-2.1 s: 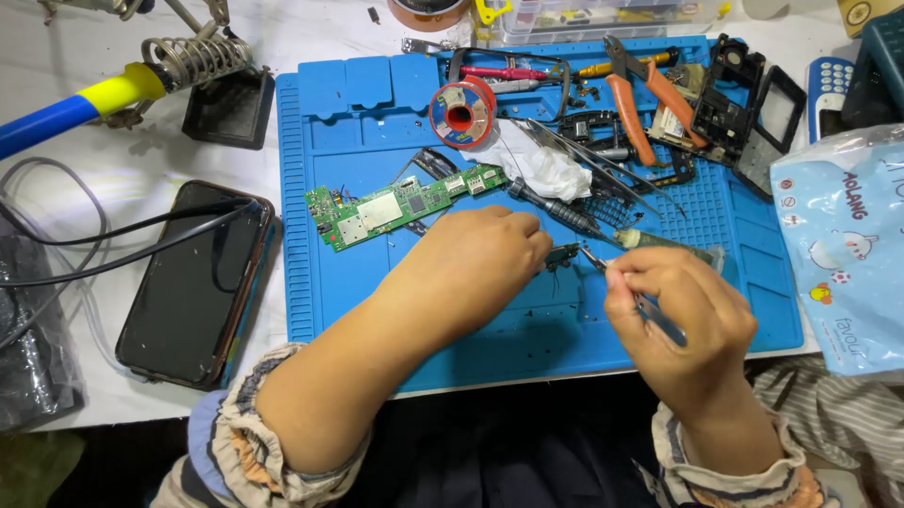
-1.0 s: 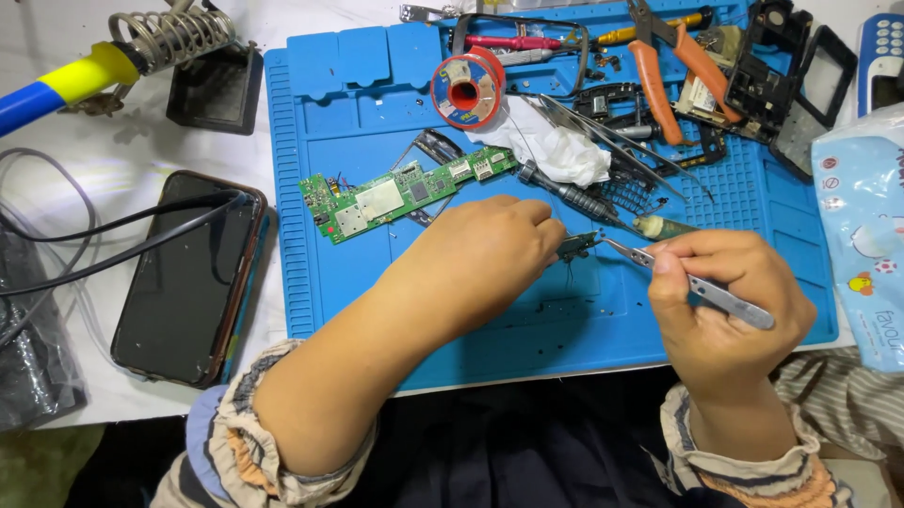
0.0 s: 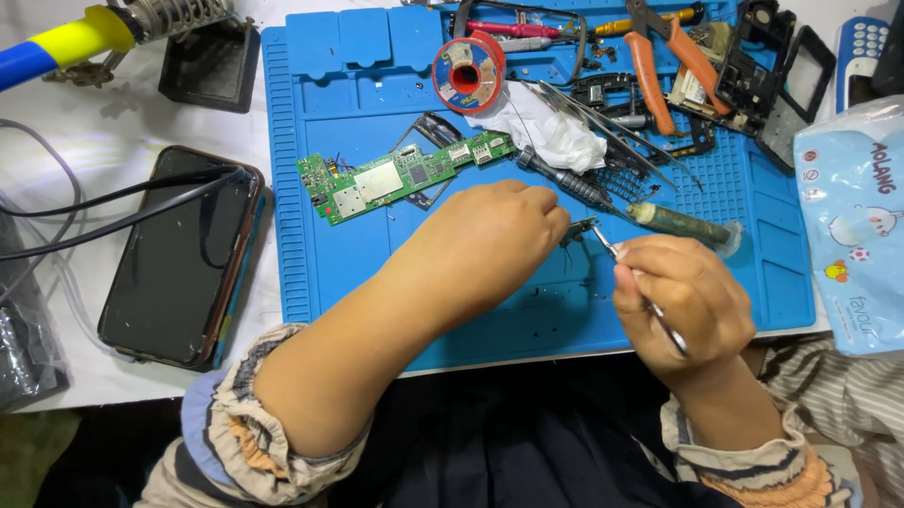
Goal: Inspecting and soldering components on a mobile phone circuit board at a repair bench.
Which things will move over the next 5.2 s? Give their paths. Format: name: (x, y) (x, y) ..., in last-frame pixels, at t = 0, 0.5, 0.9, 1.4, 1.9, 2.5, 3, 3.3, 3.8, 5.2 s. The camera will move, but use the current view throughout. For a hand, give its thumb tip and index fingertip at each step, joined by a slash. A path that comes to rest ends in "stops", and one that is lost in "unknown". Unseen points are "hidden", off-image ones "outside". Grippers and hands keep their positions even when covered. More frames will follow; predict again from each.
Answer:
green phone circuit board with screen and white keypad: (573, 233) (571, 230) (580, 234) (610, 190) (590, 184) (581, 208) (580, 197) (553, 174) (551, 172) (545, 177)
curved metal tweezers: (638, 289) (660, 259) (645, 239) (833, 320) (790, 280) (763, 308) (749, 286) (706, 228) (689, 209) (680, 247)
left hand: (524, 241)/(532, 245) (525, 238)/(530, 242) (531, 245)/(535, 244) (601, 219)/(590, 192) (545, 216)/(540, 208) (543, 226)/(544, 224) (547, 227)/(529, 227) (544, 193)/(515, 205) (560, 170)/(510, 209) (528, 200)/(508, 212)
right hand: (621, 268)/(638, 288) (631, 230)/(645, 254) (608, 221)/(630, 242) (846, 305)/(859, 303) (776, 250)/(818, 265) (748, 271)/(801, 300) (699, 252)/(751, 270) (678, 204)/(723, 224) (681, 190)/(700, 213) (663, 215)/(686, 240)

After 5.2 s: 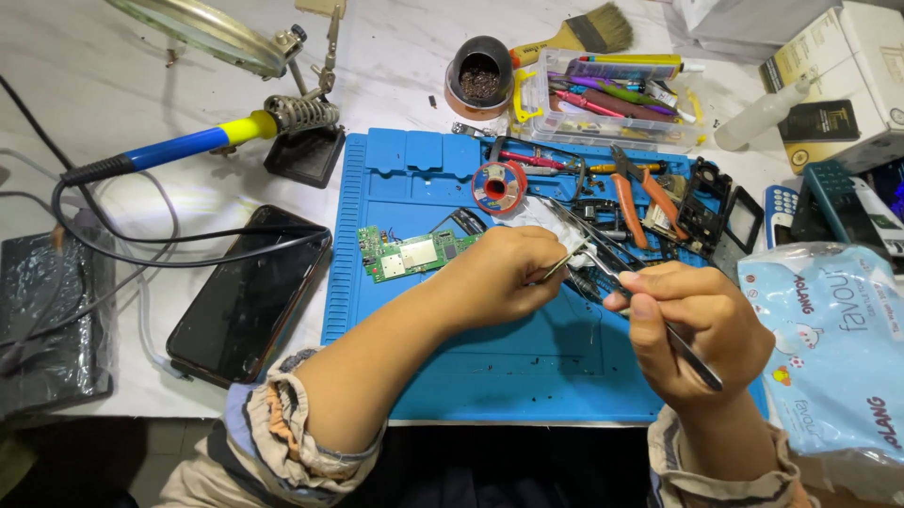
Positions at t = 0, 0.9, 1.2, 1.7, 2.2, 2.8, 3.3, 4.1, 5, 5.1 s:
green phone circuit board with screen and white keypad: (559, 264) (570, 287) (573, 280) (579, 256) (573, 254) (580, 261) (577, 251) stops
curved metal tweezers: (653, 316) (736, 275) (740, 278) (727, 253) (697, 291) (700, 305) (673, 287) (688, 198) (732, 272) (739, 268)
left hand: (545, 279)/(531, 285) (541, 310)/(529, 297) (566, 294)/(527, 289) (585, 272)/(594, 249) (583, 271)/(551, 267) (586, 274)/(564, 271) (577, 264)/(555, 263) (574, 263)/(554, 259) (581, 266)/(554, 267) (584, 265)/(557, 267)
right hand: (642, 294)/(656, 312) (817, 230)/(762, 277) (862, 267)/(778, 267) (733, 255)/(728, 240) (688, 289)/(719, 279) (677, 278)/(730, 298) (658, 269)/(693, 282) (659, 188)/(692, 189) (709, 243)/(756, 256) (712, 238)/(763, 260)

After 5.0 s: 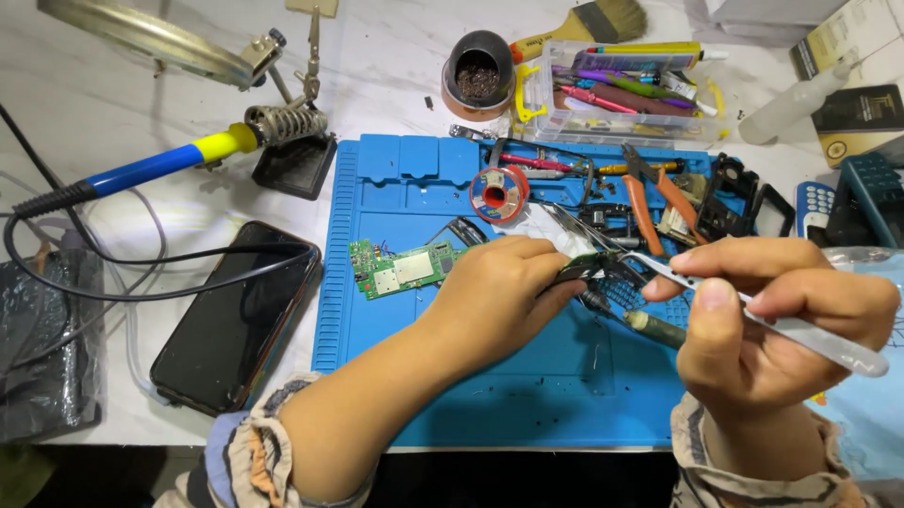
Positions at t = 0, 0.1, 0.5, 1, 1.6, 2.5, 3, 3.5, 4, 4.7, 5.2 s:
green phone circuit board with screen and white keypad: (581, 267) (581, 268) (579, 266) (581, 270) (580, 265) (580, 265) (554, 265) (543, 266) (572, 286) (589, 302) (601, 311)
curved metal tweezers: (749, 309) (754, 302) (716, 300) (713, 301) (727, 273) (713, 182) (753, 356) (786, 498) (617, 364) (592, 353) (592, 353)
left hand: (579, 286)/(550, 287) (583, 285)/(553, 286) (583, 283)/(556, 284) (583, 284)/(556, 285) (583, 282)/(556, 279) (578, 280)/(552, 279) (547, 281)/(505, 269) (519, 282)/(525, 273) (547, 303)/(583, 275) (572, 320)/(590, 302) (572, 341)/(612, 297)
right hand: (721, 273)/(778, 291) (725, 266)/(787, 293) (684, 267)/(740, 282) (679, 272)/(732, 288) (684, 243)/(716, 257) (677, 188)/(709, 163) unknown

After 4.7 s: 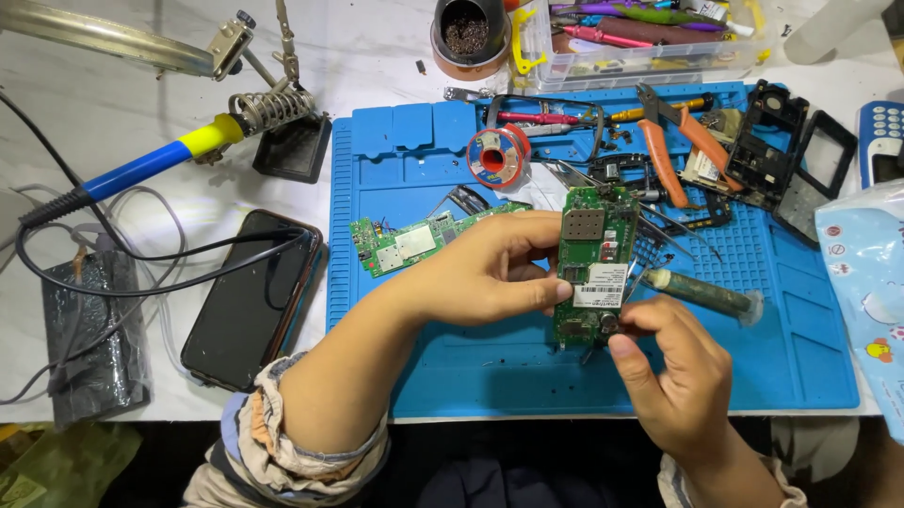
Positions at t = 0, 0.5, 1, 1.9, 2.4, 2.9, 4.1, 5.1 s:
green phone circuit board with screen and white keypad: (593, 267) (609, 276) (616, 282) (602, 233) (599, 229) (588, 227) (599, 258) (506, 250)
left hand: (569, 288)/(591, 267) (568, 311)/(615, 259) (561, 340)/(609, 280) (604, 288)/(587, 200) (588, 287)/(581, 200) (583, 274)/(569, 201) (571, 240)/(574, 231) (336, 165)/(306, 179)
right hand: (619, 333)/(622, 328) (637, 347)/(623, 336) (636, 362)/(630, 340) (600, 330)/(610, 330) (600, 323)/(619, 300) (606, 315)/(619, 292) (644, 303)/(650, 285) (524, 230)/(532, 241)

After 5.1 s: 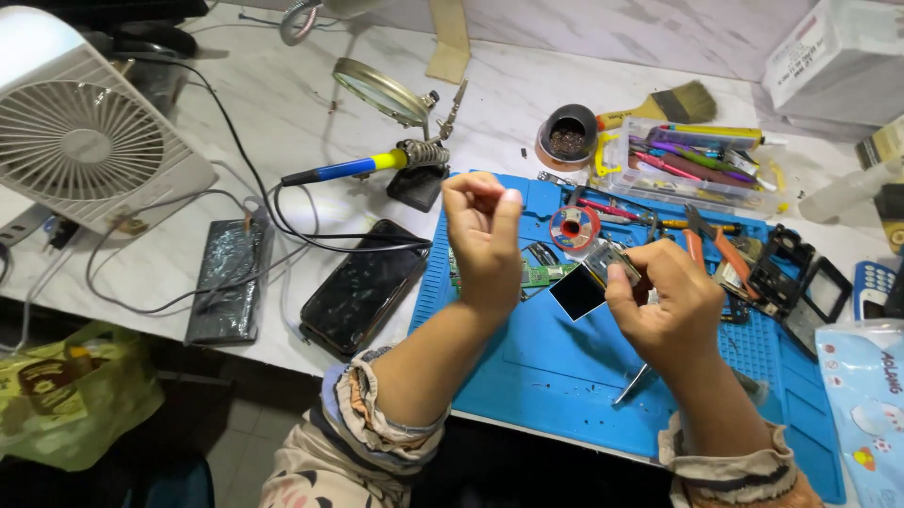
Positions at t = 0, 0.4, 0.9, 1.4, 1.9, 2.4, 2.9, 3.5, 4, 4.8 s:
green phone circuit board with screen and white keypad: (599, 277) (611, 298) (625, 290) stops
blue and yellow soldering iron: (367, 165) (365, 165) (394, 206) (514, 223) (532, 227) (534, 226) (527, 219) (520, 213) (529, 218) (523, 213)
left hand: (509, 194)/(490, 197) (375, 162)/(350, 168) (403, 216)/(389, 190) (519, 217)/(517, 207) (541, 217)/(536, 212) (544, 219)/(541, 213) (536, 209)/(531, 207) (526, 199)/(522, 199) (539, 204)/(534, 206) (529, 202)/(524, 201)
right hand: (616, 265)/(618, 275) (617, 286)/(622, 287) (639, 274)/(636, 258) (635, 284)/(641, 285) (638, 284)/(642, 286) (639, 283)/(644, 283) (643, 281)/(647, 282) stops

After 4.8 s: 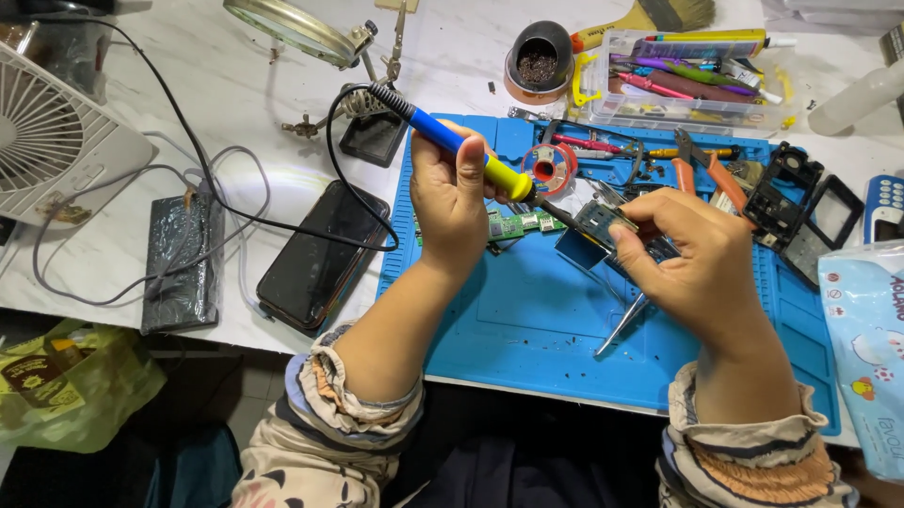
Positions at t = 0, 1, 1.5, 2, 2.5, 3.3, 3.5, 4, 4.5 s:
green phone circuit board with screen and white keypad: (596, 231) (597, 233) (596, 239) (587, 249) (598, 240) stops
blue and yellow soldering iron: (477, 158) (490, 166) (479, 162) (519, 181) (483, 167) (481, 164) (481, 164) (490, 169) (500, 175)
left hand: (469, 145)/(471, 144) (482, 151)/(483, 150) (476, 149)/(475, 151) (531, 177)/(518, 176) (470, 150)/(466, 149) (476, 146)/(475, 148) (474, 146)/(473, 146) (488, 155)/(483, 153) (502, 164)/(497, 162)
right hand: (618, 222)/(625, 223) (617, 226)/(626, 227) (615, 235)/(627, 235) (602, 246)/(614, 247) (612, 243)/(623, 238) (612, 240)/(623, 240) (611, 236)/(622, 238) (612, 232)/(622, 232) (614, 232)/(623, 230)

